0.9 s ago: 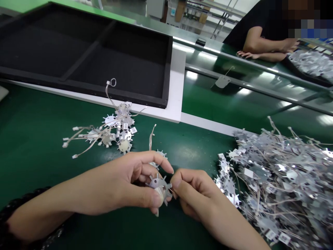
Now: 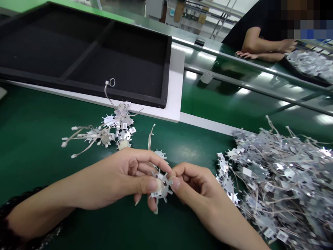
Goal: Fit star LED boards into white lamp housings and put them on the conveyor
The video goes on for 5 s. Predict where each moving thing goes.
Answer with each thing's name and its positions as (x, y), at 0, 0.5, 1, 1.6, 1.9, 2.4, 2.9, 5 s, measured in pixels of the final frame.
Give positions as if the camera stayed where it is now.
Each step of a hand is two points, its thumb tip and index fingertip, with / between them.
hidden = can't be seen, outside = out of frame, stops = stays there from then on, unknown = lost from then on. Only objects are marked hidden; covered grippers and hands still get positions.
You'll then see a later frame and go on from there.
star LED board with wire: (162, 186) (162, 181) (161, 177) (161, 173) (162, 174) (163, 182) (160, 178) hidden
left hand: (169, 184)/(175, 179) (168, 191)/(181, 173) (167, 182)/(173, 168) (169, 181)/(173, 166) (168, 180)/(168, 169) (167, 188)/(169, 175) (166, 184)/(167, 171) unknown
right hand: (161, 179)/(169, 195) (168, 169)/(174, 191) (168, 179)/(157, 182) (166, 172)/(163, 181) (166, 171)/(164, 187) (171, 172)/(179, 199) (166, 178)/(165, 189) unknown

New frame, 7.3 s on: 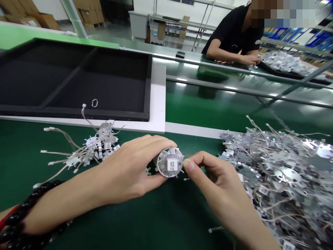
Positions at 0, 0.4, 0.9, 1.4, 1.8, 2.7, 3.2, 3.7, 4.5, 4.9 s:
star LED board with wire: (171, 162) (171, 163) (169, 159) (168, 157) (168, 158) (166, 160) (168, 160) (166, 154) stops
left hand: (167, 169)/(176, 155) (171, 171)/(177, 156) (170, 176)/(177, 155) (172, 179)/(177, 157) (171, 178)/(177, 157) (173, 183)/(175, 164) (174, 180)/(176, 162) (174, 177)/(178, 156) (176, 177)/(175, 153) (169, 184)/(181, 158)
right hand: (183, 159)/(187, 178) (183, 158)/(192, 179) (187, 155)/(189, 171) (187, 157)/(186, 174) (184, 162)/(182, 167) (184, 163)/(182, 173) (188, 159)/(187, 170) (187, 163)/(184, 168) (182, 164)/(179, 164) (185, 167)/(183, 173)

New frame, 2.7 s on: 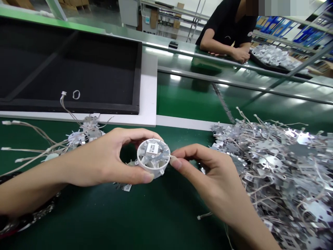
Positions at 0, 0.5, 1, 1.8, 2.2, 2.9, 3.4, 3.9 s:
star LED board with wire: (153, 153) (155, 153) (153, 147) (153, 148) (152, 149) (154, 144) (153, 154) (156, 160)
round white lamp housing: (153, 157) (155, 156) (153, 154) (153, 151) (151, 159) (153, 160) (154, 161) (156, 164)
left hand: (159, 176)/(163, 157) (162, 173)/(164, 155) (161, 170)/(166, 149) (162, 170)/(164, 145) (155, 177)/(168, 150) (152, 169)/(163, 136) (155, 175)/(170, 152) (152, 182)/(166, 156)
right hand: (172, 155)/(170, 165) (176, 151)/(175, 162) (175, 155)/(172, 160) (170, 156)/(167, 157) (173, 159)/(170, 165) (188, 163)/(165, 158) (169, 171)/(161, 153) (170, 166)/(166, 161)

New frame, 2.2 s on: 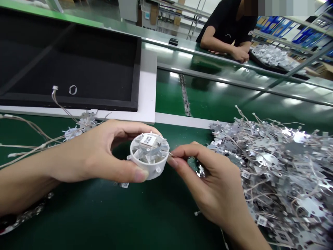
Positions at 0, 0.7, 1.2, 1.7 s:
star LED board with wire: (150, 146) (152, 140) (152, 151) (154, 156)
round white lamp housing: (149, 156) (151, 156) (152, 157) (155, 160)
left hand: (153, 174)/(167, 147) (150, 165)/(162, 132) (153, 171)/(169, 149) (150, 179)/(164, 152)
right hand: (172, 156)/(169, 162) (186, 160)/(163, 154) (167, 168)/(159, 150) (168, 163)/(164, 158)

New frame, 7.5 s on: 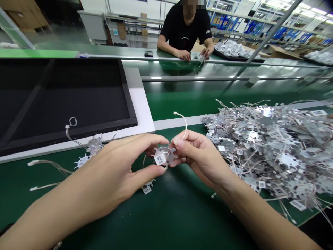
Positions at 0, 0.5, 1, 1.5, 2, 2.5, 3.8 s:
star LED board with wire: (163, 155) (162, 156) (163, 155) (165, 157) (166, 161) (165, 159) (154, 153)
left hand: (170, 164)/(170, 150) (167, 162)/(169, 149) (171, 160)/(173, 150) (169, 170)/(166, 156) (170, 176)/(164, 160) (172, 162)/(159, 159) (159, 153)/(155, 149)
right hand: (173, 139)/(174, 147) (171, 149)/(173, 145) (172, 145)/(177, 147) (173, 143)/(177, 151) (173, 145)/(177, 153) (171, 144)/(174, 150) (155, 164)/(156, 147)

